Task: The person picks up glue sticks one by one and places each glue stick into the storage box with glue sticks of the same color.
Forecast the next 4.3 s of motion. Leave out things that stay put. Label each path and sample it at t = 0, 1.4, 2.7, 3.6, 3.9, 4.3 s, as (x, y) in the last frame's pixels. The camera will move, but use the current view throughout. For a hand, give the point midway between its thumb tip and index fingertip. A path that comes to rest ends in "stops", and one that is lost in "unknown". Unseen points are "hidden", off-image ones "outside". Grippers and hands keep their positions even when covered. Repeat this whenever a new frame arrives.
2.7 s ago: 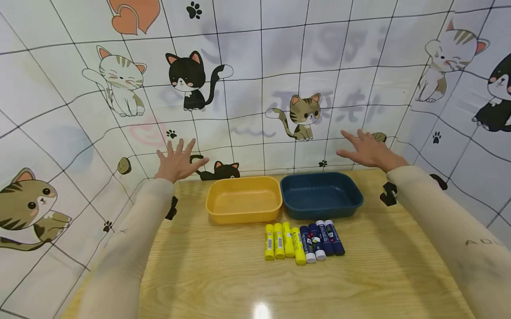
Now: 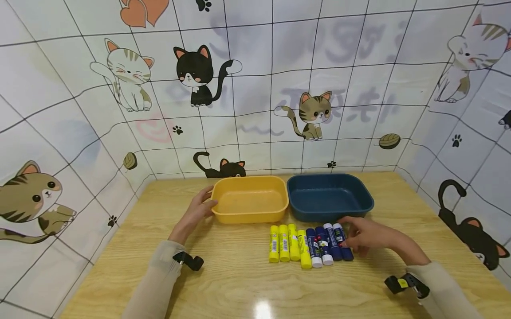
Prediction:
blue glue stick with white base: (343, 242) (351, 245) (352, 231) (351, 209) (349, 202) (350, 193)
right hand: (342, 235) (350, 239) (348, 224) (348, 203) (346, 197) (347, 187)

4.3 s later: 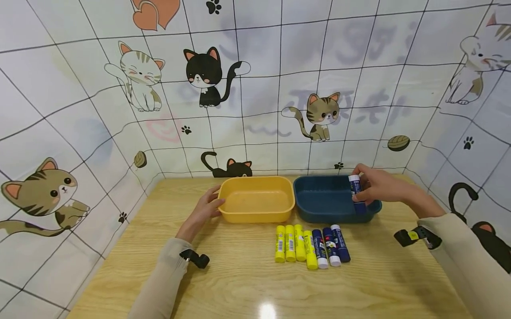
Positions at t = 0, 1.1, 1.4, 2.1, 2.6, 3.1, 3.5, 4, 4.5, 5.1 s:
blue glue stick with white base: (357, 194) (355, 184) (357, 184) (358, 186) (356, 191) (354, 194) (355, 195) stops
right hand: (354, 188) (354, 183) (355, 184) (357, 185) (355, 187) (355, 190) (356, 196) (357, 199) (355, 186) (344, 204)

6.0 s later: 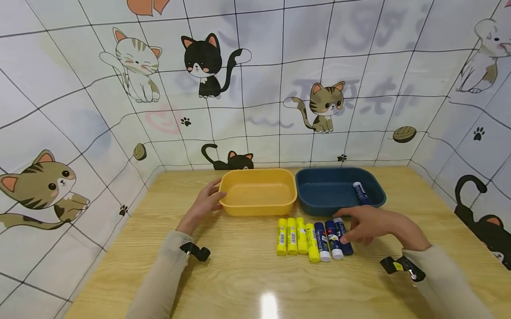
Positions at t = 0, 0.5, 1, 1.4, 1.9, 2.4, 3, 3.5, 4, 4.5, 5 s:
blue glue stick with white base: (343, 237) (345, 236) (345, 236) (347, 238) (351, 240) (352, 237) (355, 226) (356, 217) (352, 212) (348, 201) (346, 185)
right hand: (341, 231) (342, 233) (343, 233) (345, 236) (348, 237) (348, 237) (350, 222) (350, 214) (347, 207) (344, 197) (341, 182)

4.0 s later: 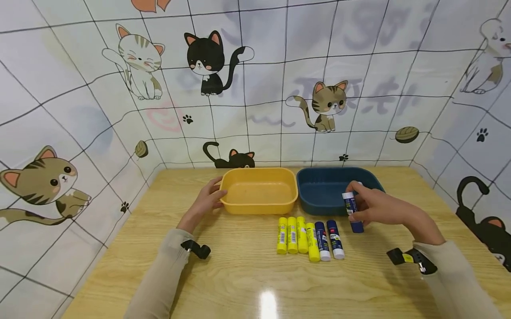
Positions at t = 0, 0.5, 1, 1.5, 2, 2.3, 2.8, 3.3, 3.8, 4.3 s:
blue glue stick with white base: (353, 212) (350, 201) (348, 185) (350, 178) (352, 177) (353, 178) (352, 184) (351, 187) (353, 190) (353, 191)
right hand: (349, 207) (345, 196) (343, 181) (345, 174) (347, 174) (349, 176) (352, 183) stops

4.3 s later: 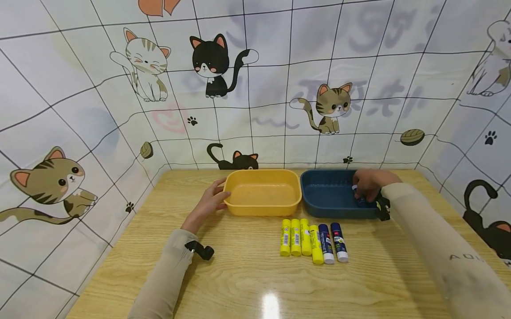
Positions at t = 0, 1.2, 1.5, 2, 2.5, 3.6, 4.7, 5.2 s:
right hand: (358, 188) (353, 180) (347, 188) (344, 215) (342, 227) (336, 235) (340, 240) (340, 240)

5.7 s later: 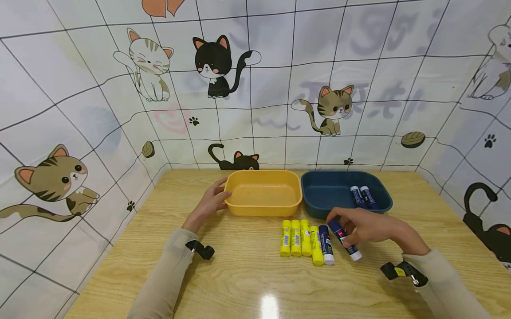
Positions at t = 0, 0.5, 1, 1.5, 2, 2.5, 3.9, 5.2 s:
blue glue stick with colorful label: (346, 240) (344, 234) (343, 223) (342, 205) (340, 185) (341, 179) (346, 188) (353, 197)
right hand: (336, 235) (336, 229) (335, 218) (336, 201) (336, 179) (338, 172) (343, 182) (348, 190)

